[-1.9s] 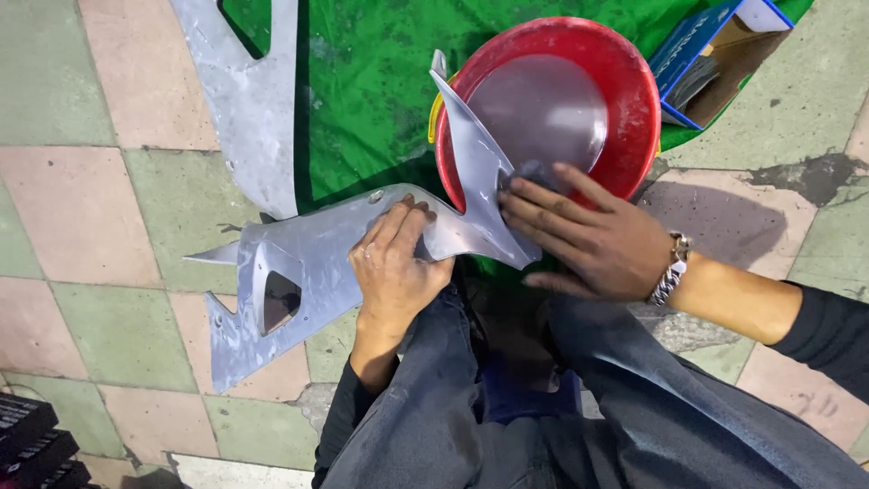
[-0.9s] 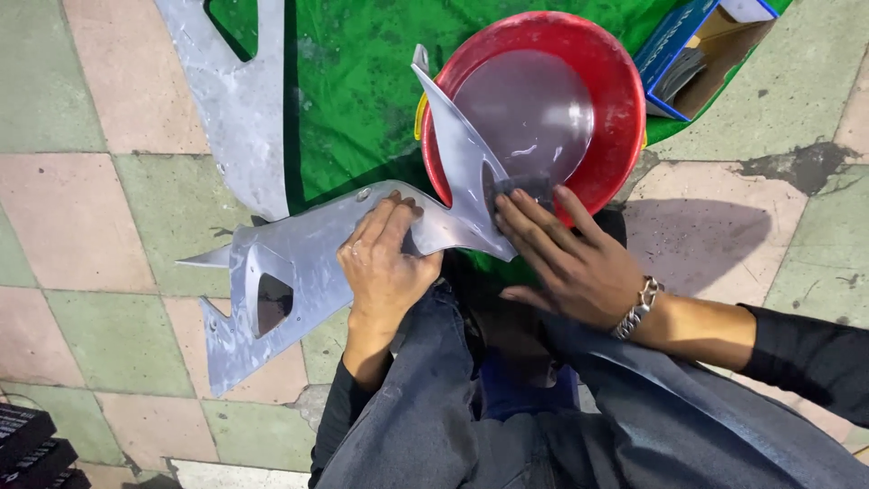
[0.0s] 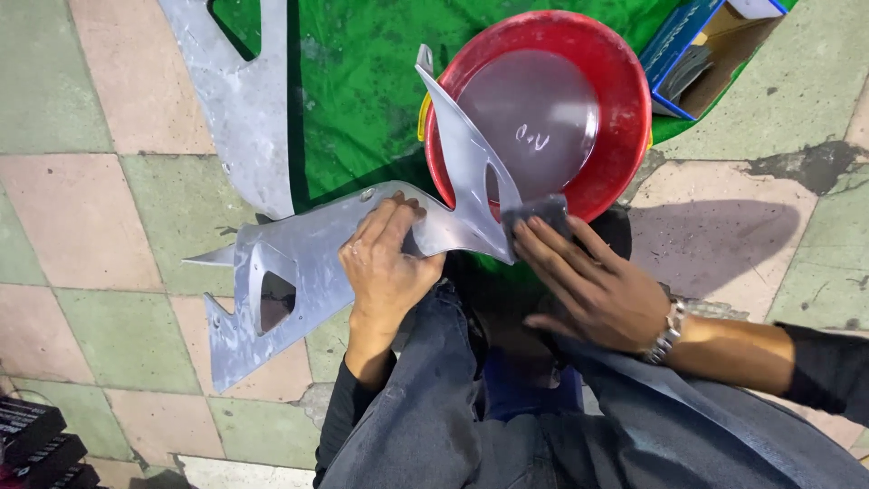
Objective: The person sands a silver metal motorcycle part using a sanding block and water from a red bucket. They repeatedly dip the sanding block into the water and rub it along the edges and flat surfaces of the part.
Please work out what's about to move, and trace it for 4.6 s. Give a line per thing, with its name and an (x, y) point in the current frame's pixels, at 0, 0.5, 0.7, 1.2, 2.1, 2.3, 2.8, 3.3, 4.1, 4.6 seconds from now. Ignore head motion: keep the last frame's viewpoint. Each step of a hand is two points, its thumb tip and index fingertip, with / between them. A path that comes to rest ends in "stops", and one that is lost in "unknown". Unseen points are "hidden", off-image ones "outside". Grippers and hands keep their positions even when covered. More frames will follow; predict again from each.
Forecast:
dark gray sanding pad: (535, 216) (531, 205) (532, 207) (543, 208) (533, 227) (537, 234) (508, 220) (478, 204) (474, 143) (485, 166)
left hand: (427, 245)/(417, 223) (426, 243)/(418, 221) (425, 243)/(418, 221) (428, 236)/(417, 221) (426, 224)/(424, 223) (428, 226)/(423, 223) (431, 223)/(425, 222) (432, 227)/(425, 215) stops
right hand: (521, 324)/(512, 243) (504, 311)/(505, 228) (507, 315)/(507, 233) (504, 324)/(514, 226) (541, 311)/(513, 265) (565, 313)/(527, 277) (508, 331)/(483, 251) (458, 318)/(446, 218) (440, 250)/(438, 162) (463, 230)/(443, 192)

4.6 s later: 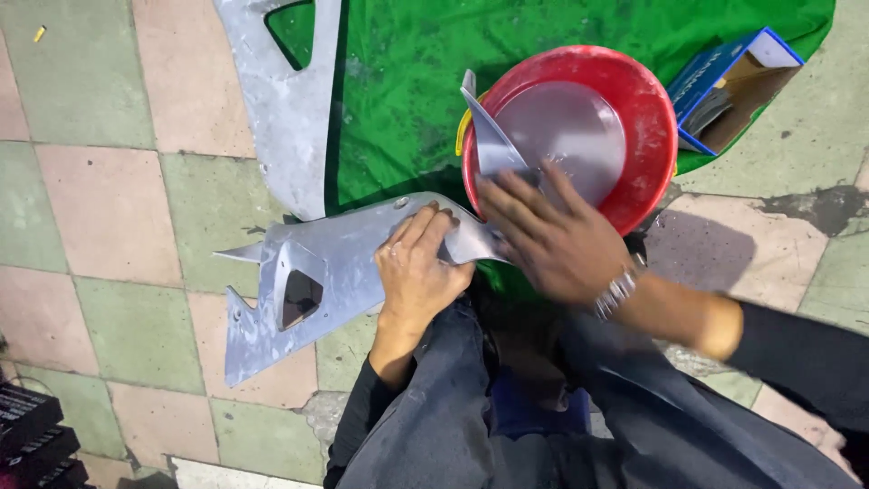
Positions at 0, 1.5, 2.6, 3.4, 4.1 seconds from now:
silver motorcycle fairing panel: (367, 255) (391, 257) (288, 163) (353, 92) (649, 21)
dark gray sanding pad: (519, 182) (514, 208) (553, 214) (580, 198) (591, 181)
left hand: (463, 240)/(454, 228) (483, 363)/(490, 315) (420, 234)/(377, 218) (433, 223)/(420, 227) (559, 122)/(560, 95)
right hand: (493, 241)/(477, 204) (512, 240)/(486, 233) (550, 228)/(537, 214) (601, 192)/(586, 194) (594, 175)/(599, 163)

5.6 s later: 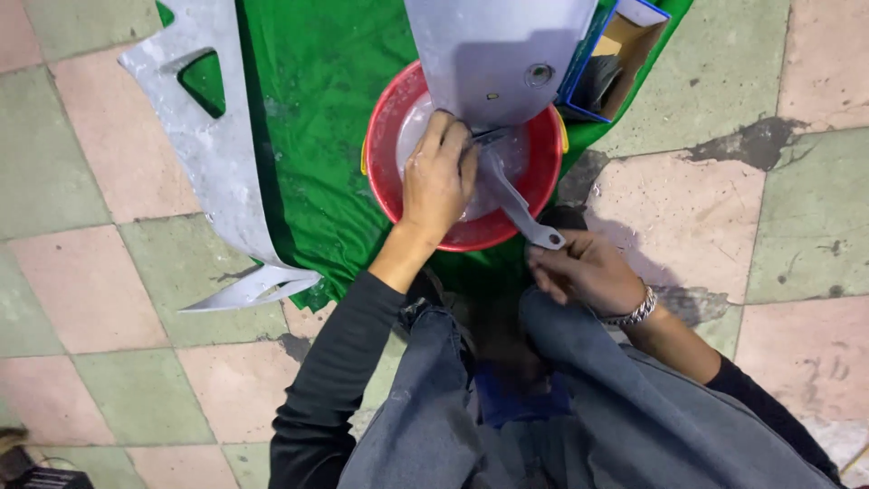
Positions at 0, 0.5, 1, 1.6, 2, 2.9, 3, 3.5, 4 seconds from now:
silver motorcycle fairing panel: (496, 41) (490, 29) (439, 29) (417, 31) stops
dark gray sanding pad: (472, 140) (477, 129) (435, 163) (483, 144) (479, 135) (477, 131) (487, 141) (492, 149) (505, 162)
left hand: (476, 144)/(471, 144) (471, 150)/(464, 142) (439, 177)/(441, 176) (501, 166)/(509, 160) (499, 159)/(504, 157) (494, 161)/(505, 160) (498, 163)/(508, 156) (493, 165)/(503, 156) (526, 192)/(533, 180)
right hand: (530, 249)/(527, 266) (528, 217)/(539, 248) (538, 212)/(540, 240) (531, 218)/(533, 244) stops

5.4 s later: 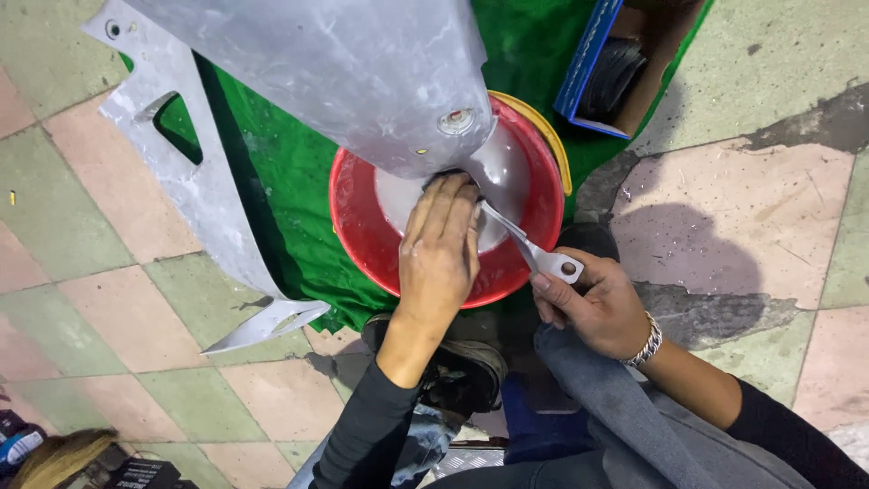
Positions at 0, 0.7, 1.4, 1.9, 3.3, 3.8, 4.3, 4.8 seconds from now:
silver motorcycle fairing panel: (360, 68) (349, 61) (340, 58) (329, 66) stops
dark gray sanding pad: (448, 182) (453, 193) (458, 200) (445, 186) (447, 186) (440, 185) (446, 186) (427, 203)
left hand: (475, 207)/(477, 191) (471, 219)/(479, 201) (464, 227)/(468, 220) (466, 214)/(472, 184) (459, 209)/(471, 194) (444, 206)/(463, 185) (455, 219)/(466, 187) (437, 235)/(451, 213)

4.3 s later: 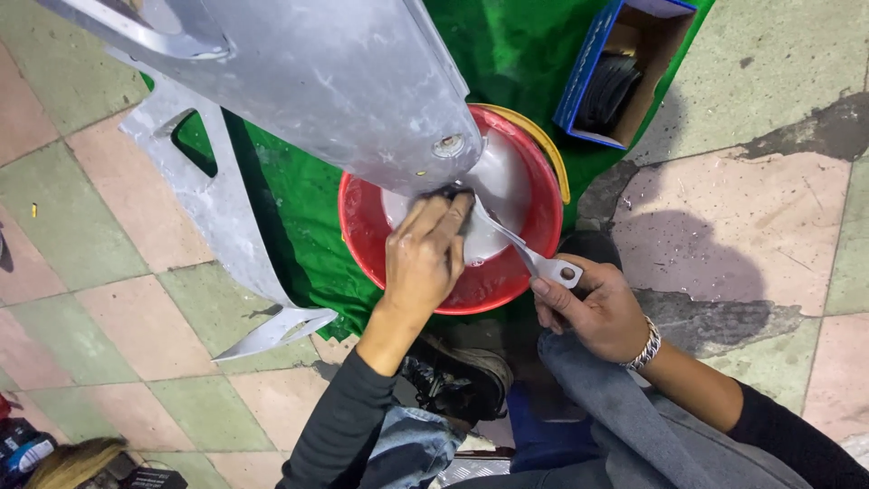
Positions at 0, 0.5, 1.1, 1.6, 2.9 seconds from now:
dark gray sanding pad: (451, 196) (432, 212) (453, 199) (447, 197) (449, 204)
left hand: (460, 227)/(470, 197) (443, 243)/(456, 222) (468, 224)/(466, 197) (463, 210)/(476, 198) (474, 229)/(482, 220)

